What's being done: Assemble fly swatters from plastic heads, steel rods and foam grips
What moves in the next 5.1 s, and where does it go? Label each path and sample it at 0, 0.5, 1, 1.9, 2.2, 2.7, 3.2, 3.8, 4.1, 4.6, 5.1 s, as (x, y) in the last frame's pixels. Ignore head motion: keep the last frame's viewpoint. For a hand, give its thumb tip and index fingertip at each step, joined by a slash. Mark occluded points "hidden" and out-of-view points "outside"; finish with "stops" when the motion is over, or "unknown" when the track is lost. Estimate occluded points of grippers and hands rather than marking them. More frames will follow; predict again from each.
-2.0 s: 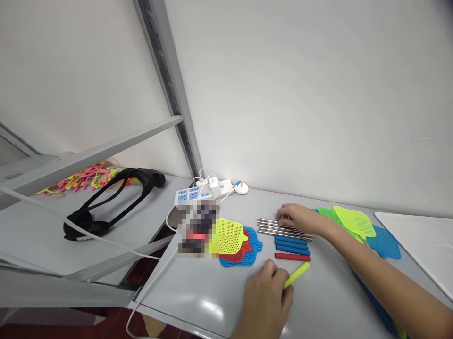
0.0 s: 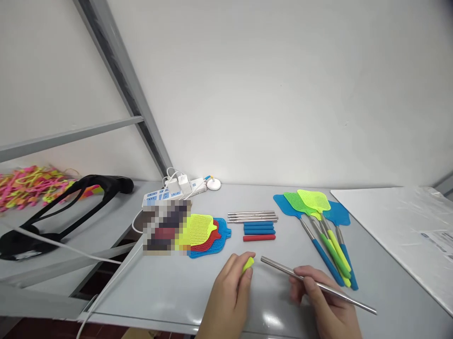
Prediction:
yellow-green foam grip: (248, 265) (259, 276) (249, 292) (217, 308) (207, 310) (188, 297) (146, 278) (148, 272) (149, 276) (204, 291) (271, 303)
telescopic steel rod: (319, 284) (311, 280) (323, 299) (274, 310) (252, 314) (214, 295) (154, 243) (158, 237) (159, 239) (222, 259) (305, 297)
yellow-green swatter head: (197, 229) (197, 229) (197, 229) (197, 229) (197, 229) (197, 229) (197, 229) (195, 237) (197, 233) (286, 232) (359, 250)
left hand: (252, 267)/(259, 253) (257, 278)/(268, 268) (256, 294)/(276, 281) (221, 288)/(221, 283) (209, 282)/(214, 278) (190, 273)/(201, 275) (151, 279)/(163, 285) (155, 266)/(169, 266) (158, 270)/(171, 268) (213, 281)/(221, 288) (274, 309)/(280, 307)
right hand: (306, 279)/(296, 274) (309, 271)/(298, 274) (312, 284)/(299, 289) (287, 307)/(275, 301) (267, 316)/(259, 313) (230, 291)/(227, 299) (186, 244)/(197, 210) (185, 258)/(189, 218) (188, 254)/(192, 214) (281, 227)/(288, 214) (380, 262)/(362, 248)

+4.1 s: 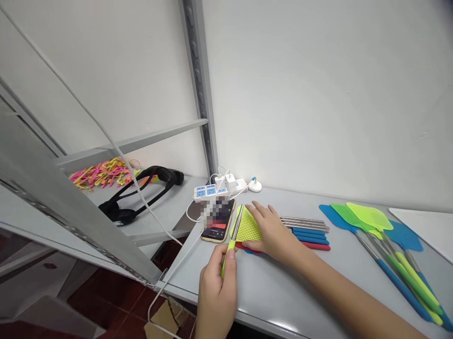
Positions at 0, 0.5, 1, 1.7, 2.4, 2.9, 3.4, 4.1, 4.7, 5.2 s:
yellow-green foam grip: (227, 254) (277, 278) (352, 307) outside outside outside outside outside outside outside
telescopic steel rod: (237, 222) (297, 247) (390, 301) outside outside outside outside outside outside outside
yellow-green swatter head: (248, 226) (354, 239) outside outside outside outside outside hidden hidden hidden
left hand: (235, 249)/(239, 252) (289, 271)/(290, 280) (362, 313)/(360, 315) outside outside outside outside outside outside outside
right hand: (245, 244)/(246, 207) (359, 231)/(356, 220) outside outside unknown

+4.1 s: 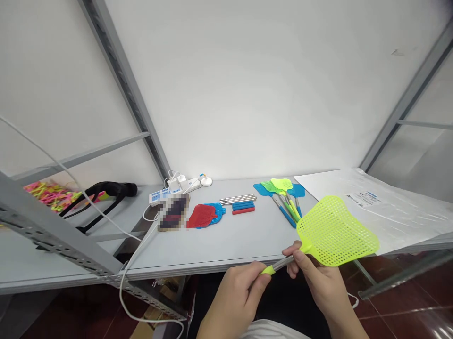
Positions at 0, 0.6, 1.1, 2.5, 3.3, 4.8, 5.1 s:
yellow-green foam grip: (267, 271) (251, 271) (239, 267) (164, 263) (152, 254) (152, 258) (176, 255)
telescopic steel rod: (283, 263) (279, 261) (272, 256) (256, 249) (288, 244) (300, 243) (286, 249)
yellow-green swatter head: (335, 232) (336, 236) (325, 237) (353, 236) (440, 236) (443, 230) (405, 241)
left hand: (267, 275)/(269, 290) (253, 273)/(258, 272) (245, 269)/(251, 267) (203, 249)/(211, 250) (188, 243)/(199, 247) (191, 246)/(202, 249) (206, 247)/(217, 249)
right hand: (294, 253)/(285, 252) (294, 252)/(284, 251) (306, 244)/(305, 250) (327, 234)/(325, 233) (339, 233)/(329, 240) (319, 235)/(312, 241) (292, 242)/(282, 241)

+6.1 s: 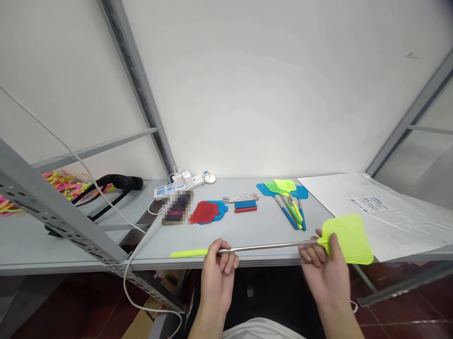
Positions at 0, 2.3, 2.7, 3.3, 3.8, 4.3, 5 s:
yellow-green foam grip: (190, 253) (296, 213) (292, 202) (288, 201) hidden hidden hidden
telescopic steel rod: (265, 247) (286, 197) (288, 195) (283, 197) hidden hidden hidden
yellow-green swatter head: (347, 239) (280, 182) (282, 180) (273, 183) stops
red foam grip: (246, 210) (246, 210) (246, 210) (246, 210) (250, 210) (252, 225) (224, 231)
right hand: (333, 234)/(317, 230) (302, 202)/(303, 203) (288, 200)/(294, 194) (284, 205)/(284, 197) (263, 190)/(260, 189) (232, 194)/(232, 196) (231, 195)/(231, 197)

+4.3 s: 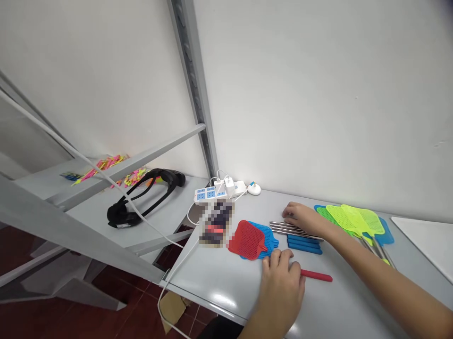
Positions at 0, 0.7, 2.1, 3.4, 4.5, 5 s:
red foam grip: (311, 274) (280, 289) outside outside (228, 327) (232, 332)
telescopic steel rod: (283, 223) (284, 220) hidden outside (219, 289) (231, 289)
left hand: (303, 277)/(299, 271) (272, 269)/(277, 274) outside (216, 329)/outside (223, 313)/(235, 314) (233, 316)/(245, 317)

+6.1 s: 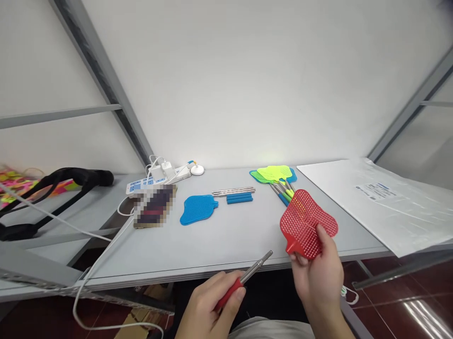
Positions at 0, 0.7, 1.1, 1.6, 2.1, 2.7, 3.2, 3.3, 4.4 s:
red foam grip: (229, 293) (236, 297) (239, 296) (241, 284) (229, 279) (192, 284) (126, 295) (118, 299) (116, 301)
telescopic steel rod: (256, 266) (262, 270) (259, 273) (253, 265) (244, 265) (236, 267) (240, 255) (241, 256) (288, 249)
red swatter head: (308, 224) (304, 226) (298, 226) (291, 228) (290, 234) (286, 248) (336, 227) (342, 226) (399, 216)
left hand: (245, 287)/(250, 280) (251, 291)/(255, 278) (250, 290)/(257, 287) (241, 289)/(246, 272) (230, 281)/(237, 264) (230, 268)/(235, 257) (173, 273)/(184, 266) (167, 275)/(180, 268) (167, 282)/(182, 275)
right hand: (317, 225)/(312, 231) (314, 229)/(305, 235) (303, 228)/(298, 234) (289, 232)/(289, 243) (259, 249)/(254, 258) (251, 256)/(248, 267) (306, 229)/(300, 230) (313, 227)/(307, 228) (308, 235)/(299, 245)

